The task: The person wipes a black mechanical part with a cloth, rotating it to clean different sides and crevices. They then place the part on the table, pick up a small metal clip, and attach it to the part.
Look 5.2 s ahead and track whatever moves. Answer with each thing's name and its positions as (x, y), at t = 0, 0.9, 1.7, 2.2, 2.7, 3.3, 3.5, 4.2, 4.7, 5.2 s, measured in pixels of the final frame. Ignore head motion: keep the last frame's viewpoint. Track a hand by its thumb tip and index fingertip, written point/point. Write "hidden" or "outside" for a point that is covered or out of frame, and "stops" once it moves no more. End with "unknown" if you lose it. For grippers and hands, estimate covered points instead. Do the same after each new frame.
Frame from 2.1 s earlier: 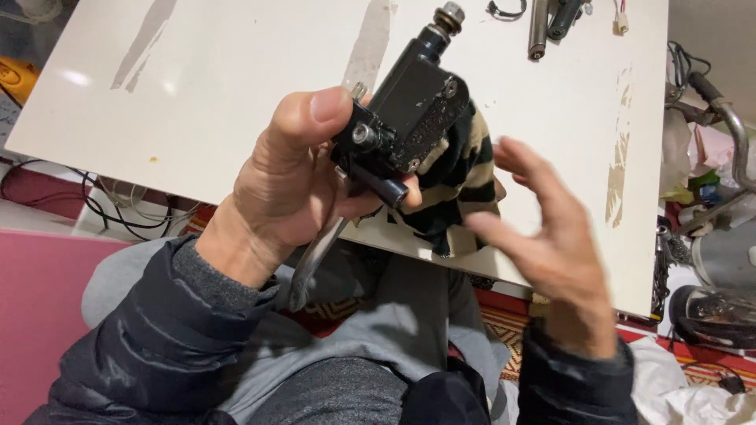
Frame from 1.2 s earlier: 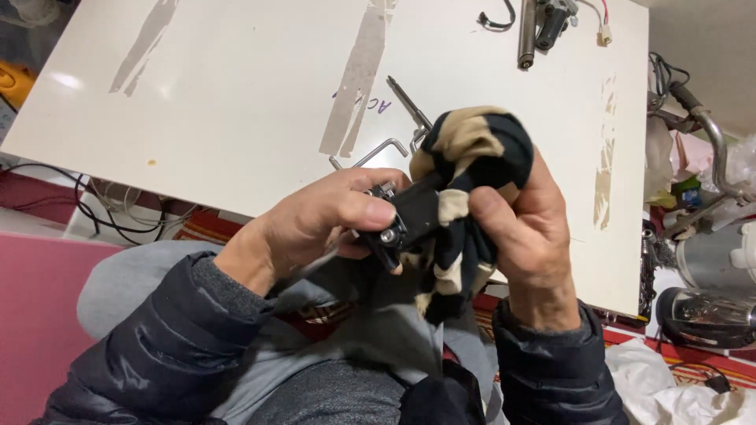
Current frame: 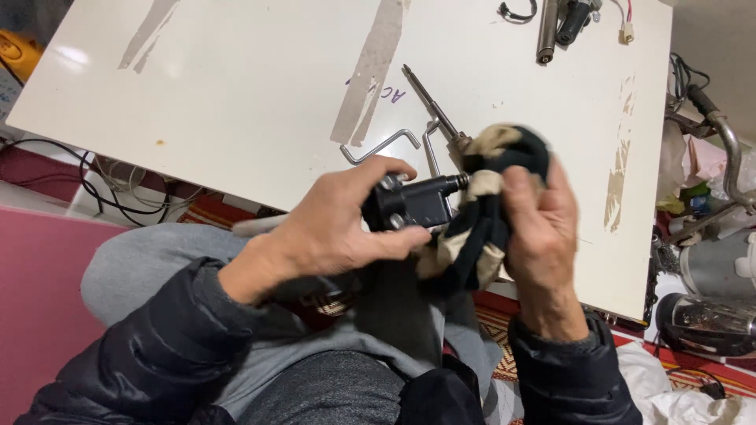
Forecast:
black brake master cylinder with silver lever: (408, 204) (396, 198) (437, 226) (439, 276) (446, 264) (409, 153) (412, 143) (459, 179) (506, 171) (464, 164)
black and beige striped cloth: (487, 203) (488, 211) (530, 282) (547, 325) (549, 319) (531, 182) (544, 162) (527, 177) (590, 179) (527, 160)
left hand: (415, 238)/(414, 178) (402, 222)/(398, 200) (429, 253)/(437, 223) (451, 262)/(449, 278) (467, 247)/(482, 263) (396, 101)/(442, 168) (393, 94)/(448, 146) (476, 107)/(506, 181) (528, 113)/(543, 199) (483, 117)/(510, 174)
right hand: (504, 175)/(488, 146) (503, 193)/(494, 155) (553, 261)/(550, 222) (542, 315)/(545, 271) (559, 273)/(545, 235) (557, 157)/(552, 108) (586, 106)/(570, 70) (514, 198)/(531, 154) (593, 167)/(619, 135) (517, 173)/(534, 143)

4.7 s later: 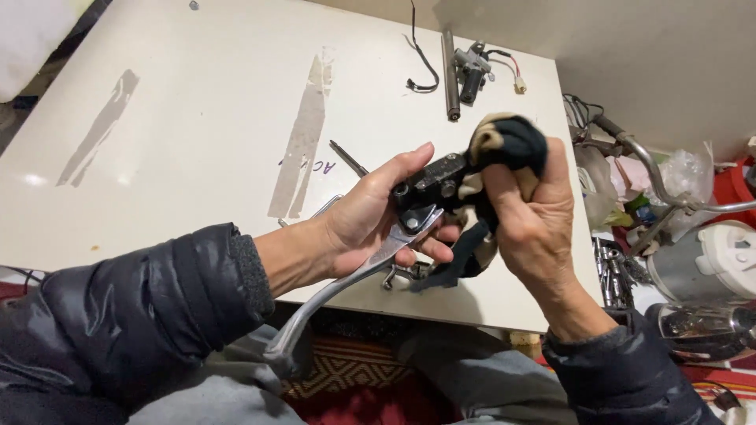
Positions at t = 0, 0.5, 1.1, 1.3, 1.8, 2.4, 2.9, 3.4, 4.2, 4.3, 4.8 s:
black brake master cylinder with silver lever: (423, 192) (395, 197) (392, 219) (394, 205) (386, 197) (392, 184) (388, 184) (386, 186) (391, 188) (390, 187) (390, 177)
black and beige striped cloth: (487, 183) (439, 181) (405, 187) (415, 168) (416, 191) (432, 187) (425, 202) (414, 194) (418, 165) (419, 165) (434, 181)
left hand: (422, 144)/(462, 209) (399, 156)/(435, 197) (390, 157)/(424, 192) (390, 154)/(428, 190) (377, 153)/(421, 191) (381, 153)/(416, 191) (377, 150)/(415, 192) (379, 147)/(414, 186) (388, 147)/(419, 180) (386, 145)/(417, 177) (377, 140)/(417, 173)
right hand: (487, 174)/(494, 145) (436, 193)/(438, 166) (410, 197)/(407, 174) (410, 183)/(409, 151) (436, 198)/(407, 188) (433, 177)/(424, 161) (423, 189)/(415, 176) (426, 178)/(412, 156) (423, 169)/(415, 155) (421, 176)/(408, 159) (438, 169)/(431, 150)

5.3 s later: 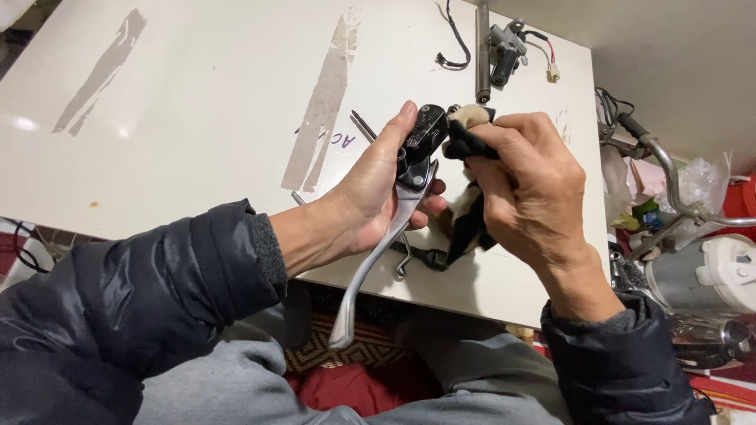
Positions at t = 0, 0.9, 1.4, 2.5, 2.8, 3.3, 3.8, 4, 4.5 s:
black brake master cylinder with silver lever: (421, 151) (419, 149) (425, 141) (424, 139) (423, 140) (425, 143) (428, 142) stops
black and beige striped cloth: (468, 171) (463, 182) (476, 178) (482, 179) (463, 172) (460, 166) (489, 175) (485, 172) (467, 175)
left hand: (404, 103)/(442, 152) (390, 87)/(444, 148) (419, 112)/(439, 142) (436, 169)/(440, 176) (439, 174)/(447, 180) (441, 178)/(449, 182) (440, 165)/(450, 175) stops
right hand: (476, 159)/(463, 137) (477, 158)/(473, 139) (488, 147)/(496, 118) (495, 148)/(495, 123) (472, 153)/(463, 129) (472, 151)/(462, 135) (507, 144)/(502, 116) (498, 150)/(490, 121) (483, 159)/(470, 139)

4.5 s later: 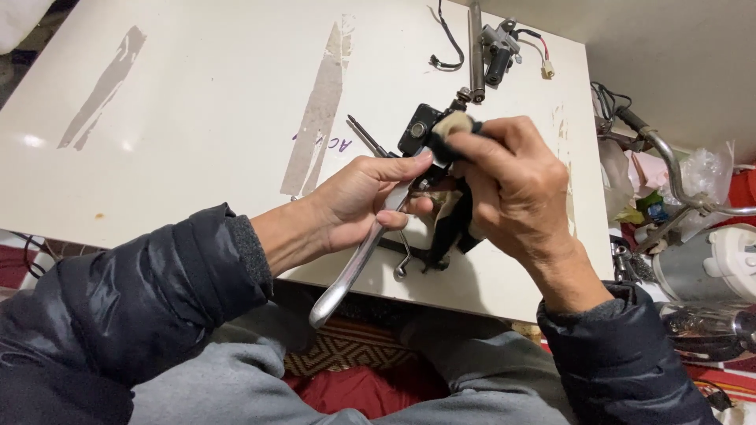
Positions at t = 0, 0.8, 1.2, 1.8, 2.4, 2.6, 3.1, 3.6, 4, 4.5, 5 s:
black brake master cylinder with silver lever: (416, 139) (425, 140) (433, 147) (431, 156) (425, 152) (425, 152) (425, 155) (428, 159) (435, 156) (432, 162) (428, 142)
black and beige striped cloth: (452, 171) (475, 164) (477, 171) (474, 179) (469, 179) (473, 177) (469, 183) (483, 197) (484, 165) (476, 183) (496, 153)
left hand: (423, 157)/(435, 171) (436, 170)/(434, 176) (444, 185)/(440, 187) (437, 192)/(430, 168) (432, 189)/(416, 144) (434, 184)/(426, 175) (429, 193)/(427, 164) (428, 195)/(424, 150) (440, 182)/(429, 191) (430, 192)/(423, 164) (429, 164)/(430, 198)
right hand: (468, 154)/(453, 135) (501, 126)/(492, 109) (486, 140)/(489, 98) (481, 136)/(484, 117) (485, 134)/(485, 110) (502, 127)/(496, 110) (477, 138)/(469, 103) (509, 121)/(507, 108) (504, 120)/(505, 80) (480, 129)/(479, 104) (512, 113)/(516, 87)

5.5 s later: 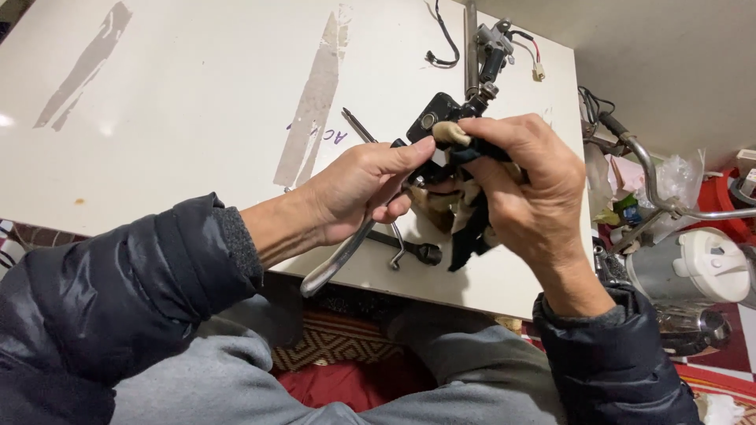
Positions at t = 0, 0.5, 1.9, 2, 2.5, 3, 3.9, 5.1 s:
black brake master cylinder with silver lever: (430, 128) (434, 141) (432, 135) (433, 127) (432, 129) (430, 120) (409, 100) (419, 107)
black and beige striped cloth: (467, 183) (493, 174) (461, 182) (458, 183) (482, 186) (426, 168) (458, 196) (456, 201)
left hand: (425, 145)/(420, 178) (414, 124)/(439, 146) (421, 118)/(454, 147) (420, 115)/(453, 151) (414, 110)/(447, 141) (399, 103)/(419, 170) (390, 85)/(429, 117) (407, 101)/(423, 122)
right hand: (468, 155)/(464, 126) (508, 127)/(525, 91) (468, 154)/(465, 133) (464, 155)/(460, 133) (496, 135)/(506, 113) (419, 178)/(409, 161) (483, 146)/(485, 119) (472, 157)/(475, 128)

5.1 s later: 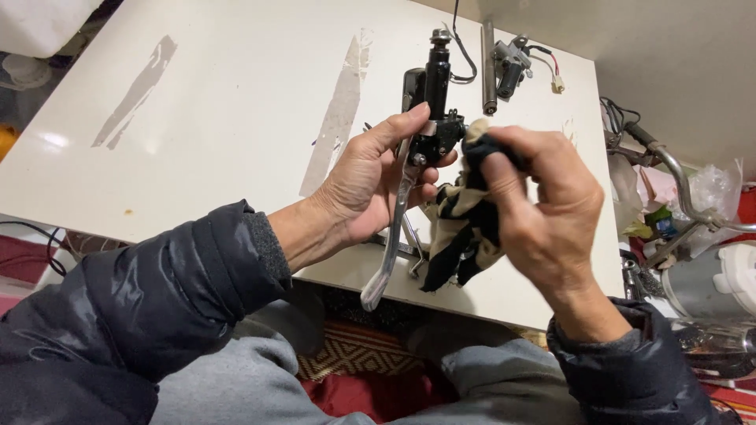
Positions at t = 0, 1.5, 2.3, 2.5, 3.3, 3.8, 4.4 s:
black brake master cylinder with silver lever: (430, 120) (451, 150) (466, 160) (458, 159) (459, 169) (464, 172) (455, 155)
black and beige striped cloth: (468, 207) (488, 200) (494, 228) (496, 215) (501, 215) (500, 218) (480, 209)
left hand: (418, 115)/(435, 134) (431, 135)/(457, 160) (446, 164)/(464, 173) (440, 154)/(468, 172) (443, 161)/(469, 180) (450, 165)/(467, 187) (449, 163)/(447, 183)
right hand: (481, 165)/(483, 138) (511, 155)/(506, 127) (502, 163)/(490, 144) (519, 158)/(512, 131) (499, 176)/(501, 151) (502, 171)/(504, 156) (499, 166)/(504, 147)

